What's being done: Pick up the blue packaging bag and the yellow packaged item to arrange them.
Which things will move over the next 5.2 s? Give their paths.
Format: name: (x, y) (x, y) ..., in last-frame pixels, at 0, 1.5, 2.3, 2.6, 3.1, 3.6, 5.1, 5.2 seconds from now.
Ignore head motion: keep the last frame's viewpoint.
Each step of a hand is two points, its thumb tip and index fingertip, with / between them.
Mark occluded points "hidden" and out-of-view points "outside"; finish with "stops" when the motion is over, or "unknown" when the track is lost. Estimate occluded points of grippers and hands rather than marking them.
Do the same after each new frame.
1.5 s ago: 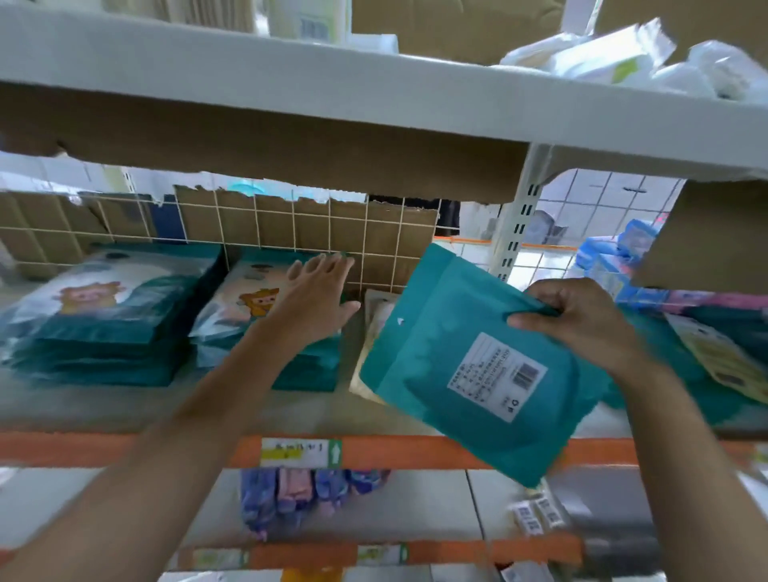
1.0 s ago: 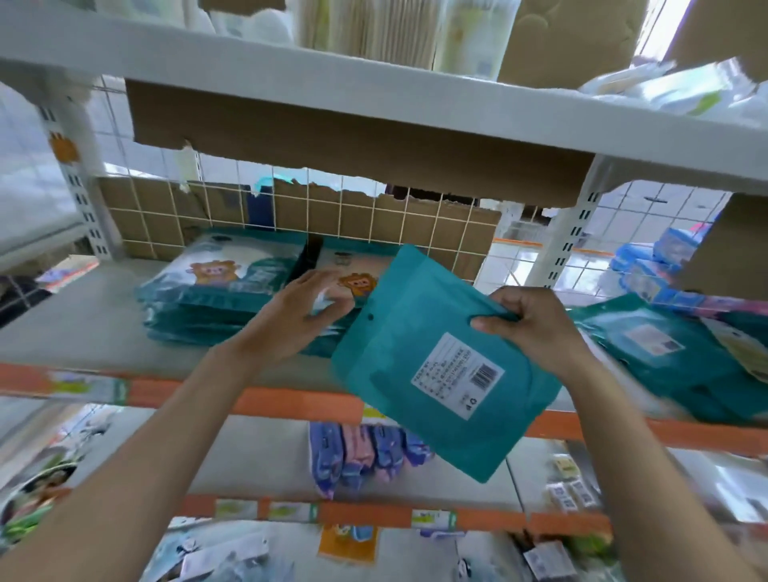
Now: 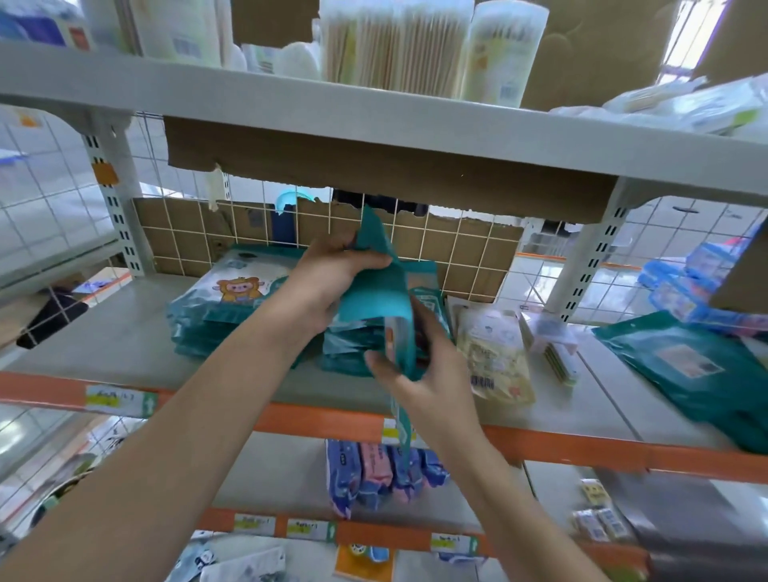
teal bag with cartoon print: (386, 318) (383, 294) stops
yellow and white mirror package: (493, 354) (493, 354) (493, 354) (493, 354) (493, 354) (497, 351) (534, 386) (523, 379)
left hand: (389, 258)/(389, 247) (356, 271)/(340, 260) (408, 314)/(423, 297) (418, 329)/(419, 298) (494, 389)/(505, 369) (501, 393)/(503, 362) (533, 371)/(519, 360) (521, 364)/(508, 355)
right hand: (359, 352)/(384, 304) (431, 385)/(447, 343) (433, 379)/(452, 344) (435, 378)/(454, 344) (522, 378)/(531, 354) (551, 394)/(551, 369) (563, 385)/(562, 379) (564, 368)/(557, 372)

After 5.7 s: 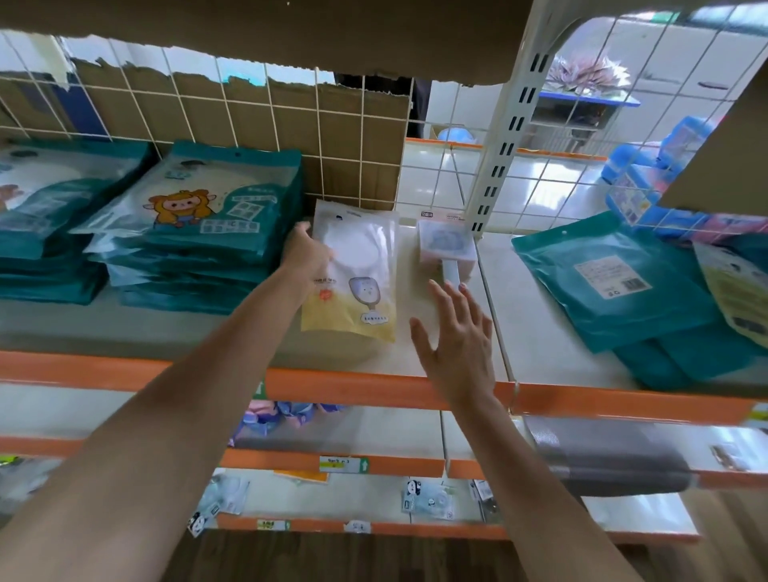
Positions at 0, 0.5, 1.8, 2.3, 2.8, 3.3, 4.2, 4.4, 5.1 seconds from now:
left hand: (333, 250)/(309, 223) (383, 335)/(382, 284) (403, 299)/(393, 256) (463, 325)/(460, 270) (743, 374)/(729, 307) outside outside outside outside
right hand: (413, 314)/(431, 288) (409, 316)/(430, 285) (415, 318)/(435, 285) (527, 328)/(539, 286) outside outside outside outside outside

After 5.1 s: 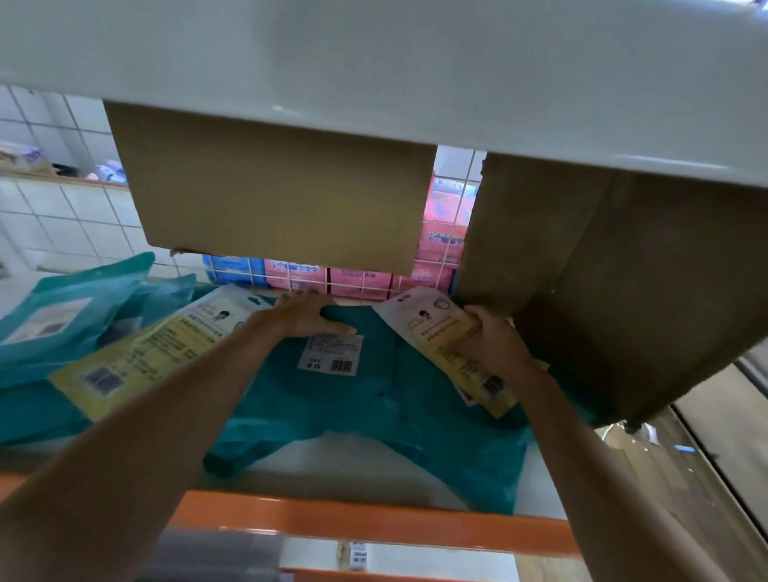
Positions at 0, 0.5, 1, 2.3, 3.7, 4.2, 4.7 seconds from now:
teal bag with cartoon print: (326, 370) (325, 381) (320, 395) outside outside outside outside
yellow and white mirror package: (450, 348) (457, 359) (466, 359) (269, 456) outside outside outside
left hand: (359, 331)/(341, 309) (359, 348)/(355, 302) (346, 333)/(346, 319) outside outside outside outside
right hand: (444, 338)/(462, 310) (452, 342)/(455, 336) (465, 330)/(464, 330) (275, 430)/(302, 411) outside outside outside

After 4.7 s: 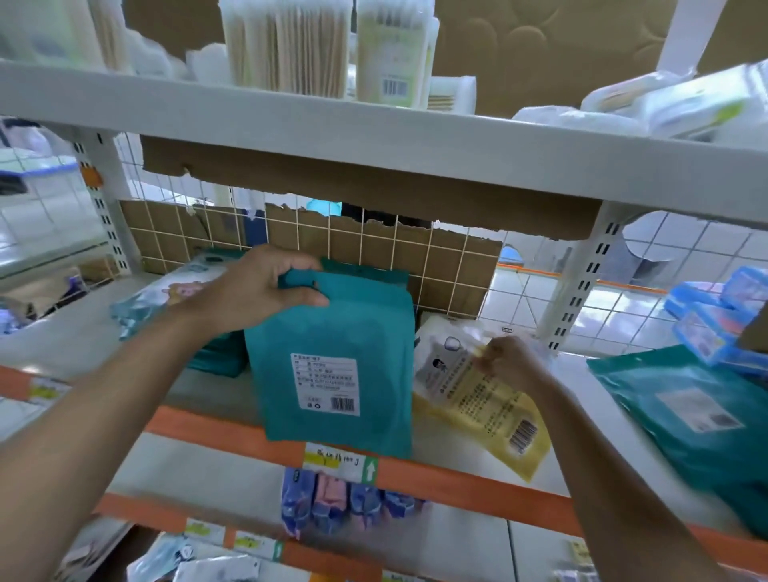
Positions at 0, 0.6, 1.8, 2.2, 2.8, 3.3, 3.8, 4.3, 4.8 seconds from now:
teal bag with cartoon print: (332, 364) (339, 352) (239, 334) (244, 327) (148, 296) (182, 313) (190, 334) (216, 294) (222, 290)
left hand: (336, 299)/(347, 292) (342, 289)/(342, 289) (158, 267)/(151, 233) (148, 413)/(181, 341) (53, 261)/(38, 243) (56, 306)/(58, 288) (107, 307)/(126, 296) (158, 266)/(158, 269) (197, 274)/(197, 243)
right hand: (477, 356)/(485, 363) (459, 343)/(472, 301) (212, 339)/(204, 338) (231, 314)/(240, 302) (185, 314)/(188, 308) (187, 336)/(185, 324) (215, 319)/(201, 325) (216, 387)/(230, 354) (218, 388)/(240, 353)

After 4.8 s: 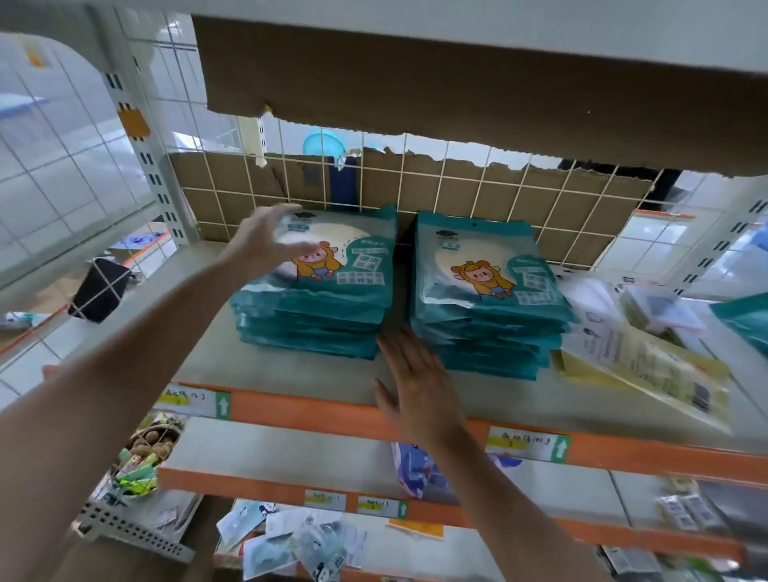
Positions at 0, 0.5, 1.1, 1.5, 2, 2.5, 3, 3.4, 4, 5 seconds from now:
yellow and white mirror package: (644, 361) (644, 361) (644, 361) (644, 361) (644, 361) (644, 361) (644, 361) (659, 357) (665, 337) outside
left hand: (321, 246)/(303, 205) (349, 289)/(357, 266) (346, 304)/(347, 277) (351, 301)/(352, 273) (439, 304)/(436, 264) (615, 345)/(604, 307) (643, 402)/(655, 351) (694, 373)/(655, 384) (641, 355)/(680, 336) (700, 286)/(676, 280)
right hand: (374, 376)/(383, 334) (377, 376)/(386, 336) (377, 375)/(386, 335) (378, 375)/(386, 334) (431, 397)/(436, 358) (625, 396)/(622, 353) (730, 399)/(715, 361) (748, 370)/(732, 335) outside/(752, 314) outside

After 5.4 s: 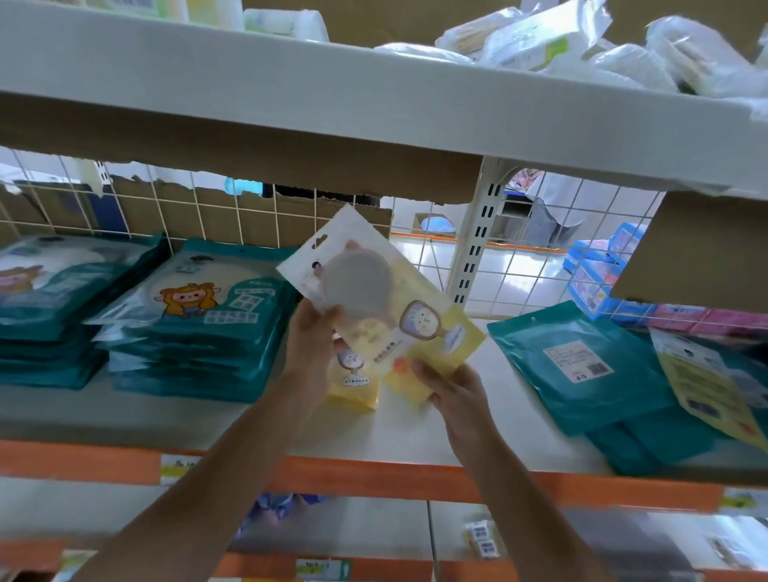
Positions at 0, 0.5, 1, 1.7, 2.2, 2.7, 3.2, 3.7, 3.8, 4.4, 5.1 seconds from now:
yellow and white mirror package: (380, 304) (351, 360) (349, 348) (346, 344) (338, 339) stops
yellow and white mirror package: (708, 388) (708, 388) (708, 388) (708, 388) (708, 388) (708, 388) (708, 388) (708, 388) (708, 388) (708, 388) (670, 387)
left hand: (347, 309)/(344, 287) (322, 319)/(315, 307) (346, 323)/(327, 291) (368, 401)/(374, 356) (378, 395)/(377, 350) (372, 392)/(377, 349) (421, 399)/(408, 350) (662, 461)/(610, 388) (699, 472)/(647, 399) (709, 426)/(681, 376) (597, 381)/(606, 349)
right hand: (411, 369)/(408, 348) (411, 397)/(428, 362) (406, 405)/(423, 367) (408, 405)/(425, 365) (407, 408)/(423, 367) (411, 405)/(429, 364) (443, 401)/(456, 361) (701, 467)/(689, 403) (729, 475)/(726, 414) outside/(765, 389) (686, 369)/(716, 362)

